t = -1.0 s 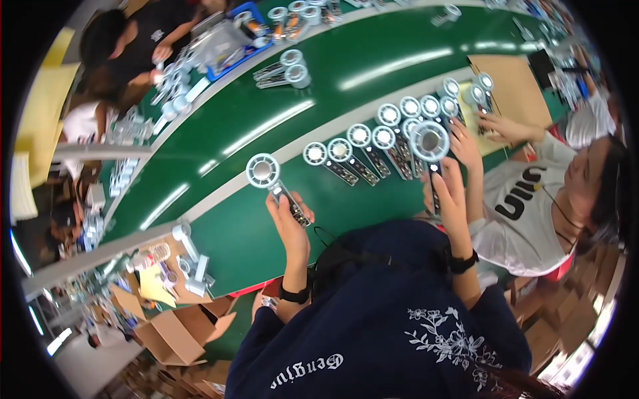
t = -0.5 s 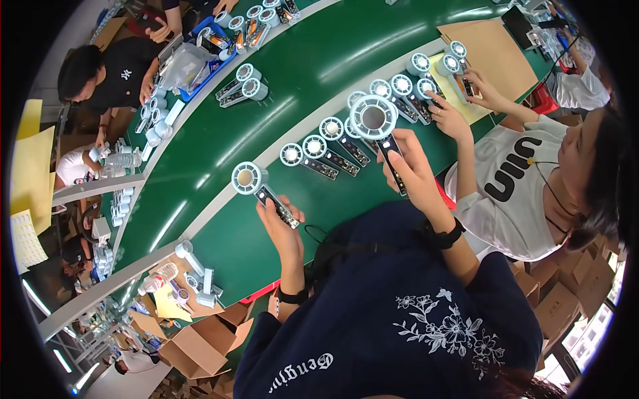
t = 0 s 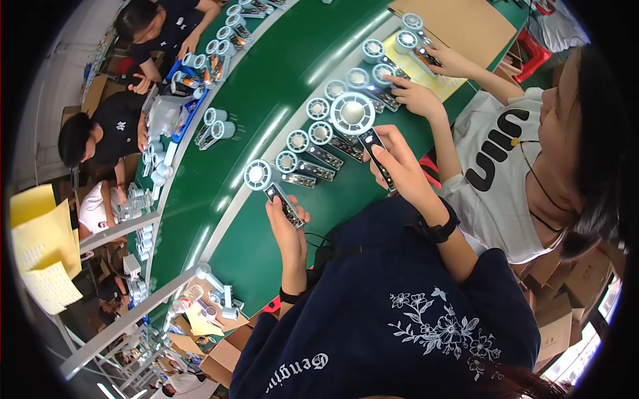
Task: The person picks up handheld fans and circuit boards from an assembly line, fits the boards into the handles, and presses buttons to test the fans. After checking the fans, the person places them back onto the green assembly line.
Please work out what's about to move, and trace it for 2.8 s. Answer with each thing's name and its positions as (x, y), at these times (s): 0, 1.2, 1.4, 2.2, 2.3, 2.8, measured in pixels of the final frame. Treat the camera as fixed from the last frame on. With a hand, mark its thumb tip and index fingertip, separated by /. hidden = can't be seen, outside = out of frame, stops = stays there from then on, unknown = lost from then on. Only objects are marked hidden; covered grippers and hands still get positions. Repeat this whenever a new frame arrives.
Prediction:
light blue handheld fan with exposed circuit board: (271, 191) (365, 99) (371, 99) (400, 79) (399, 78) (354, 96)
light blue handheld fan with exposed circuit board: (365, 136) (414, 62) (415, 69) (384, 56) (384, 56) hidden
left hand: (274, 199)/(281, 193) (396, 127)/(393, 130) (402, 125)/(398, 127) (423, 85)/(415, 98) (423, 82)/(418, 96) (252, 205)/(259, 197)
right hand: (373, 151)/(367, 135) (422, 78)/(423, 69) (422, 80)/(422, 70) (416, 69)/(410, 64) (378, 30)/(369, 26) (277, 29)/(294, 28)

